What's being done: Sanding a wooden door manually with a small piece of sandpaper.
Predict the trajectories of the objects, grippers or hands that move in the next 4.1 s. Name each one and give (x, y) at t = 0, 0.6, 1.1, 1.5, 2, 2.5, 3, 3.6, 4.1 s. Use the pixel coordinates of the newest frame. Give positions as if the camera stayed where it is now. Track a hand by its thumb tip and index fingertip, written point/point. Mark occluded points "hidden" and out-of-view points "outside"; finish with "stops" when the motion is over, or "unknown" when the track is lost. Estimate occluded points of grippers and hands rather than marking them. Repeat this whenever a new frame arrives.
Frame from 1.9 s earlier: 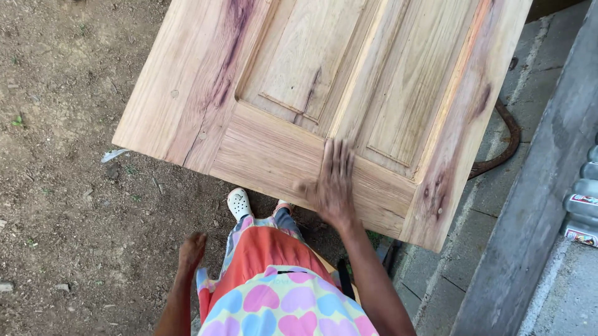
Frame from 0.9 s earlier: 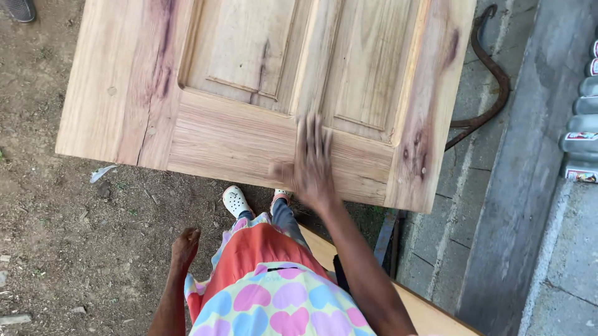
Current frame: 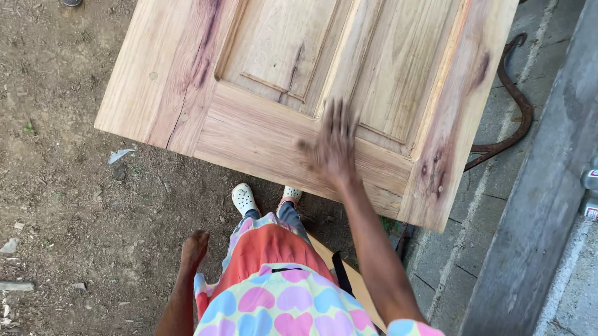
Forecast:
small piece of dark sandpaper: hidden (388, 147) (317, 130) (353, 141) (394, 153) (303, 138) (372, 179) (393, 185) (343, 173)
left hand: (208, 231)/(205, 231) (179, 179)/(160, 165) (162, 224)/(148, 225) (134, 255)/(136, 270) (170, 217)/(168, 223) (173, 220)/(171, 230) (157, 235)/(157, 244) (164, 236)/(163, 236) (187, 218)/(185, 219)
right hand: (296, 146)/(332, 103) (349, 175)/(383, 142) (282, 176)/(320, 130) (358, 169)/(404, 157) (349, 176)/(386, 149) (268, 192)/(310, 141) (312, 210)/(363, 177) (343, 215)/(385, 184) (308, 215)/(341, 170)

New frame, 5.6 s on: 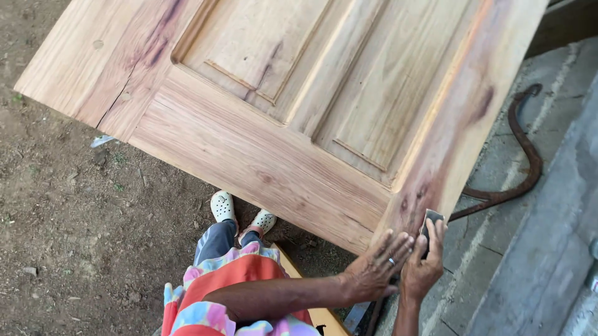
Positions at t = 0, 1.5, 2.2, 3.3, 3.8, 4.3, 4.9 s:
small piece of dark sandpaper: (431, 225) (432, 223) (430, 220) (430, 219) (409, 197) (370, 179) (378, 185)
left hand: (397, 294)/(409, 246) (306, 201)/(323, 165) (366, 157)/(390, 143) (382, 192)/(379, 187) (115, 56)/(118, 37) (12, 123)/(4, 115) (42, 104)/(36, 119)
right hand: (422, 235)/(430, 220) (427, 238)/(433, 222) (421, 223)/(434, 213) (419, 224)/(437, 212) (391, 200)/(413, 188) (386, 192)/(372, 173) (395, 193)/(384, 181)

